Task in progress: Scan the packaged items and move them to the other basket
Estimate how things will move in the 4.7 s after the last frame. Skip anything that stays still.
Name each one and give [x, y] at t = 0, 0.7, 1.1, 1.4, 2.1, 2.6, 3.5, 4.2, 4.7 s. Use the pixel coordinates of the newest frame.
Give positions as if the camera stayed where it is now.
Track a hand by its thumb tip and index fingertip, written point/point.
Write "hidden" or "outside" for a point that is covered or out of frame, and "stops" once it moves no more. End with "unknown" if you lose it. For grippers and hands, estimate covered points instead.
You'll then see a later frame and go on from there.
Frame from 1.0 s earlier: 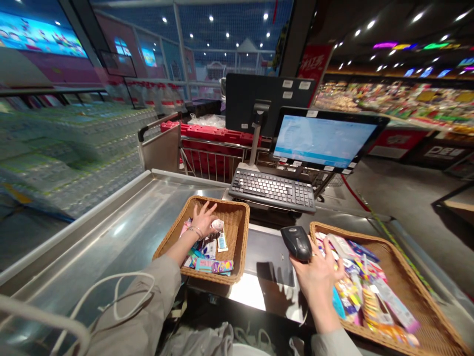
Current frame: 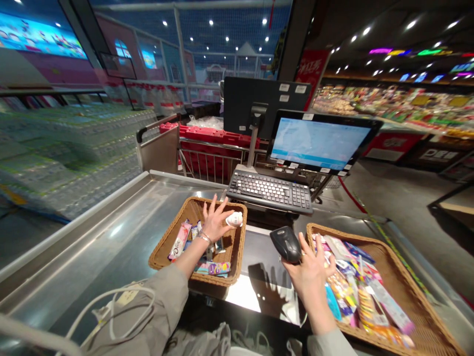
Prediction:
black handheld barcode scanner: [286, 244] [275, 245] [274, 246] [273, 247] [273, 250] [272, 251] [275, 252] [291, 255] [310, 262]
small white egg-shaped candy pack: [235, 219] [245, 223] [249, 224] [250, 224] [251, 224] [252, 224] [252, 224] [268, 227] [286, 231]
left hand: [233, 227]/[233, 213] [243, 230]/[245, 216] [248, 231]/[248, 217] stops
right hand: [287, 254]/[289, 250] [282, 257]/[281, 254] [279, 258]/[278, 254] [279, 259]/[278, 255] [279, 261]/[277, 256] [276, 262]/[275, 254] [282, 262]/[279, 256] [298, 268]/[295, 260] [311, 273]/[314, 262]

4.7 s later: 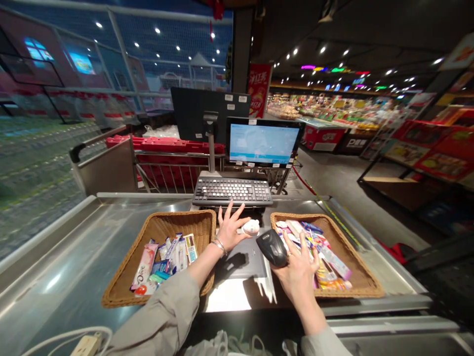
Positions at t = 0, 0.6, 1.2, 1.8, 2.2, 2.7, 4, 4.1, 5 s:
black handheld barcode scanner: [273, 248] [293, 252] [321, 258] [340, 270] [348, 274] [334, 262] [253, 235] stops
small white egg-shaped candy pack: [251, 226] [271, 229] [288, 235] [302, 243] [315, 249] hidden hidden hidden hidden
left hand: [250, 235]/[250, 220] [270, 237]/[271, 222] [287, 245]/[288, 229] [298, 250]/[302, 234] [308, 253]/[316, 235] [296, 239]/[296, 221] [191, 234]/[189, 220] [187, 239]/[189, 225] [191, 242]/[193, 242]
right hand: [274, 257]/[275, 247] [294, 259]/[297, 251] [317, 262]/[325, 256] [335, 272]/[343, 271] [341, 276]/[351, 276] [329, 265]/[341, 261] [252, 242]/[256, 231] [250, 242]/[256, 230] [251, 242]/[257, 236]

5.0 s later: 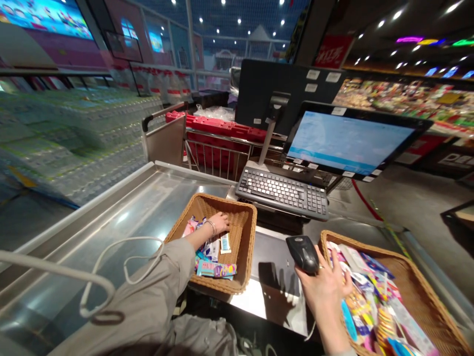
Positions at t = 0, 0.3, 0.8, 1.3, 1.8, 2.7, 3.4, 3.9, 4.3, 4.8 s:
black handheld barcode scanner: [303, 254] [302, 256] [300, 259] [298, 260] [300, 259] [274, 246] [275, 246] [274, 245] [286, 245] [314, 253]
flat yellow-white pack with blue label: [225, 241] [228, 238] [227, 236] [226, 236] [225, 237] [250, 227] [264, 227] [267, 227] [277, 227] [310, 235]
left hand: [225, 228]/[227, 229] [218, 240]/[223, 232] [221, 233]/[221, 230] unknown
right hand: [302, 260]/[307, 253] [300, 263]/[304, 257] [299, 267]/[304, 259] [297, 267]/[303, 258] [299, 267]/[303, 257] [281, 260]/[278, 250] [281, 258]/[278, 248] [280, 258]/[277, 247] [291, 259]/[288, 250] [313, 265]/[315, 254]

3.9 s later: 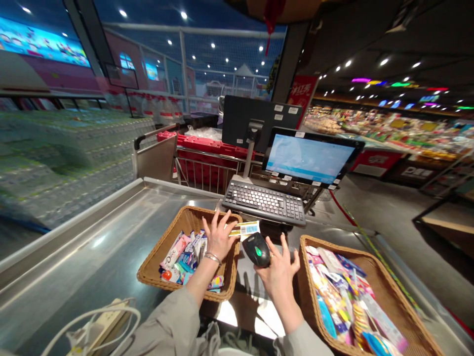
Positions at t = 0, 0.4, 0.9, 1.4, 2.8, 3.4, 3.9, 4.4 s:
black handheld barcode scanner: [256, 249] [266, 249] [291, 254] [333, 267] [339, 276] [277, 250] [269, 250] [276, 253]
flat yellow-white pack with blue label: [247, 229] [252, 227] [271, 231] [298, 244] [341, 285] stops
left hand: [237, 235]/[236, 223] [242, 233]/[242, 222] [261, 236]/[262, 223] [288, 245]/[292, 233] [295, 255]/[301, 242] [219, 237]/[222, 231] [206, 251]/[206, 253] [210, 252]/[209, 249]
right hand: [262, 261]/[259, 251] [271, 260]/[269, 253] [290, 264]/[292, 254] [328, 271]/[339, 266] [335, 280]/[344, 278] [275, 257]/[281, 250] [266, 257]/[271, 250] [274, 259]/[280, 254]

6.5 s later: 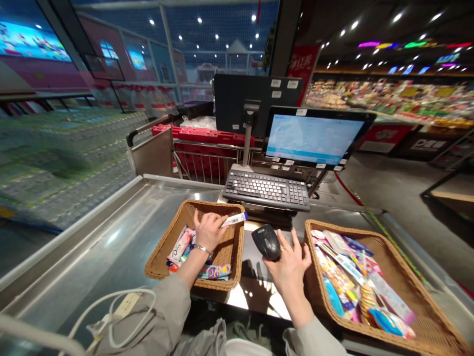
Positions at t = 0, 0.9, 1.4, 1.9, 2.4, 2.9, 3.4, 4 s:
black handheld barcode scanner: [267, 242] [265, 246] [264, 247] [282, 245] [314, 251] [360, 268] [403, 292] [408, 295]
slim white and purple candy bar: [235, 220] [246, 220] [248, 219] [258, 220] [283, 227] [320, 248] [351, 277] [357, 278]
left hand: [227, 223]/[228, 218] [237, 224]/[237, 221] [239, 223]/[238, 220] [247, 223]/[246, 219] [268, 227]/[268, 223] [302, 242]/[305, 238] [334, 264]/[337, 265] [340, 260]/[341, 260]
right hand: [269, 253]/[269, 245] [269, 258]/[266, 249] [270, 258]/[266, 247] [285, 258]/[283, 249] [313, 259]/[315, 249] [353, 270]/[362, 267] [390, 293]/[402, 296] [397, 296]/[406, 300]

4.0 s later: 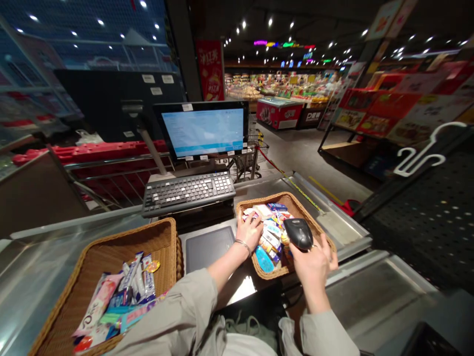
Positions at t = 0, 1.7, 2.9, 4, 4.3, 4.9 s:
black handheld barcode scanner: [298, 233] [215, 235] [221, 237] [197, 233] [192, 237] [196, 239]
round gold chocolate coin: [153, 266] [153, 266] [163, 268] [154, 237] [170, 232] [180, 231]
left hand: [262, 229]/[264, 229] [152, 270]/[146, 267] [161, 273]/[159, 268] [154, 240]/[151, 234] [170, 235]/[168, 228] [179, 234]/[178, 228]
right hand: [292, 239]/[300, 237] [212, 245]/[220, 237] [216, 246]/[224, 239] [200, 243]/[200, 233] [198, 246]/[197, 237] [202, 248]/[200, 241]

